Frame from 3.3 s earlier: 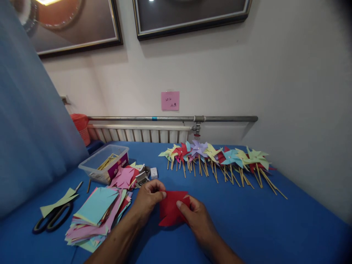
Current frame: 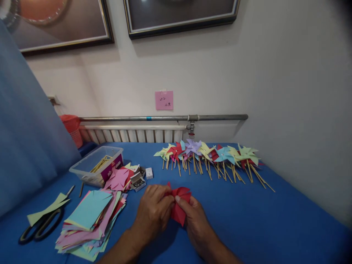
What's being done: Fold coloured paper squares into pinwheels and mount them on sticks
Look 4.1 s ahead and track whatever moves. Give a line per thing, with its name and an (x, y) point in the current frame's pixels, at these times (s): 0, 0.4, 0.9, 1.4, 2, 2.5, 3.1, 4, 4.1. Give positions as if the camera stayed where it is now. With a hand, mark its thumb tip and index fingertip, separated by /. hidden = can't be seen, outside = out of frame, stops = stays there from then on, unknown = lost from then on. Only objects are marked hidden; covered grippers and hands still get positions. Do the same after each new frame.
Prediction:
red paper square: (179, 204) (180, 202) (173, 201) (171, 207) (168, 205) (167, 204) (171, 208) (168, 202) (170, 207)
left hand: (171, 199)/(175, 202) (172, 201)/(177, 200) (159, 189)/(159, 177) (161, 194)/(160, 195) (164, 191)/(159, 190) (163, 190)/(158, 189) (158, 190)/(163, 193) (154, 191)/(157, 194) (156, 191)/(161, 193)
right hand: (174, 194)/(171, 197) (175, 194)/(172, 194) (171, 196)/(169, 196) (169, 200)/(168, 198) (171, 199)/(168, 198) (171, 196)/(165, 201) (168, 199)/(168, 203) stops

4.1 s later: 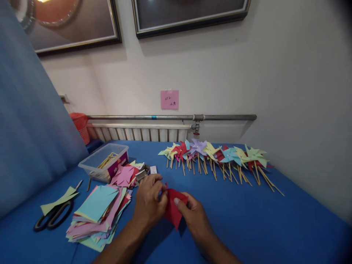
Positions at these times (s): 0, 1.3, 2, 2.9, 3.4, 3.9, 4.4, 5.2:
red paper square: (175, 205) (184, 202) (175, 204) (177, 203) (176, 203) (177, 202) (176, 202) (175, 206)
left hand: (161, 189)/(166, 190) (176, 197)/(182, 197) (176, 198)/(171, 186) (178, 201)/(173, 191) (178, 200)/(172, 189) (179, 200)/(173, 192) (177, 201)/(171, 192) (174, 209)/(174, 200)
right hand: (172, 197)/(172, 200) (180, 192)/(179, 190) (175, 199)/(177, 194) (178, 198)/(180, 191) (177, 198)/(180, 190) (178, 197)/(181, 191) (178, 194)/(182, 187) (177, 208)/(173, 198)

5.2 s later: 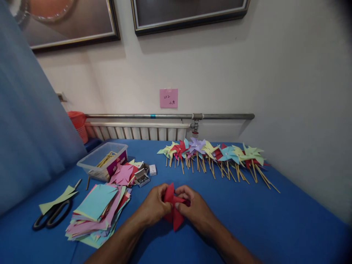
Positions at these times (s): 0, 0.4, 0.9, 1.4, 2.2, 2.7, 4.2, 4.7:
red paper square: (174, 204) (175, 194) (173, 193) (175, 195) (173, 203) (178, 201) (175, 197) (172, 203)
left hand: (173, 206)/(173, 198) (173, 190)/(172, 182) (175, 195)/(173, 186) (176, 199)/(175, 190) (165, 185)/(169, 188) (171, 190)/(175, 194) (168, 185)/(168, 182) (175, 193)/(169, 184)
right hand: (176, 206)/(173, 196) (177, 191)/(182, 186) (174, 196)/(179, 192) (175, 198)/(180, 201) (173, 198)/(174, 201) (175, 194)/(179, 198) unknown

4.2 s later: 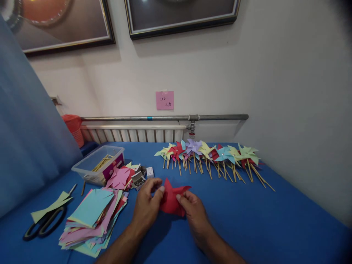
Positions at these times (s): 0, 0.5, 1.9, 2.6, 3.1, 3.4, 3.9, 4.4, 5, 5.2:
red paper square: (172, 199) (170, 205) (172, 204) (169, 204) (171, 205) (171, 199) (171, 197) (173, 200) (177, 196) (178, 193)
left hand: (164, 187)/(165, 184) (172, 196)/(167, 186) (174, 201)/(169, 192) (170, 203)/(168, 194) (170, 208)/(174, 198) (169, 194)/(167, 188) (166, 190)/(163, 191) (161, 190)/(165, 194) (169, 194)/(173, 199) (171, 195)/(176, 198)

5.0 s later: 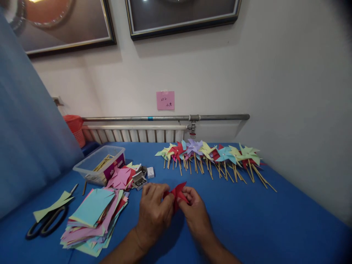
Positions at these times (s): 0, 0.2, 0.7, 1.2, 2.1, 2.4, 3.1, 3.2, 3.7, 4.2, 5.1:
red paper square: (177, 196) (178, 194) (179, 192) (179, 192) (172, 200) (171, 200) (172, 201) (171, 201) (172, 202) (170, 206) (172, 196)
left hand: (170, 195)/(174, 199) (171, 195)/(176, 199) (171, 197)/(177, 197) (171, 200)/(180, 196) (174, 198)/(168, 189) (170, 199)/(167, 189) (173, 200)/(169, 190) (172, 200)/(169, 190) (171, 201)/(168, 190) (170, 210)/(170, 200) (167, 185)/(164, 191)
right hand: (176, 197)/(179, 191) (176, 196)/(179, 191) (175, 194)/(178, 191) (177, 192)/(179, 189) (173, 197)/(177, 193) (173, 198)/(176, 191) (173, 198)/(178, 189) (173, 197)/(177, 190) (173, 196)/(177, 188) (173, 208)/(167, 192) (175, 197)/(177, 189)

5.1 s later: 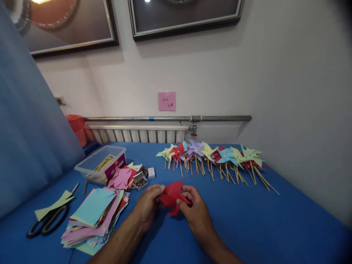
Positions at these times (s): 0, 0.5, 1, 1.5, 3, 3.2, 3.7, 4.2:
left hand: (168, 186)/(165, 192) (167, 191)/(167, 197) (165, 195)/(169, 198) (168, 194)/(171, 201) (170, 198)/(175, 202) (171, 199)/(176, 203) (165, 193)/(168, 189) (169, 197)/(171, 199)

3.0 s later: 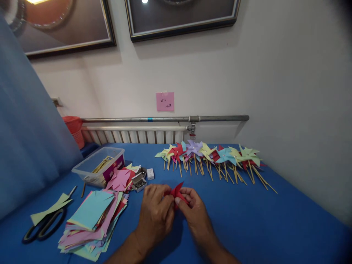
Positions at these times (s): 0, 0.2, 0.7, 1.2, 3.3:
red paper square: (177, 195) (177, 195) (173, 202) (174, 200) (175, 199)
left hand: (169, 199)/(174, 203) (170, 200)/(175, 204) (163, 194)/(167, 190) (168, 198)/(170, 200) unknown

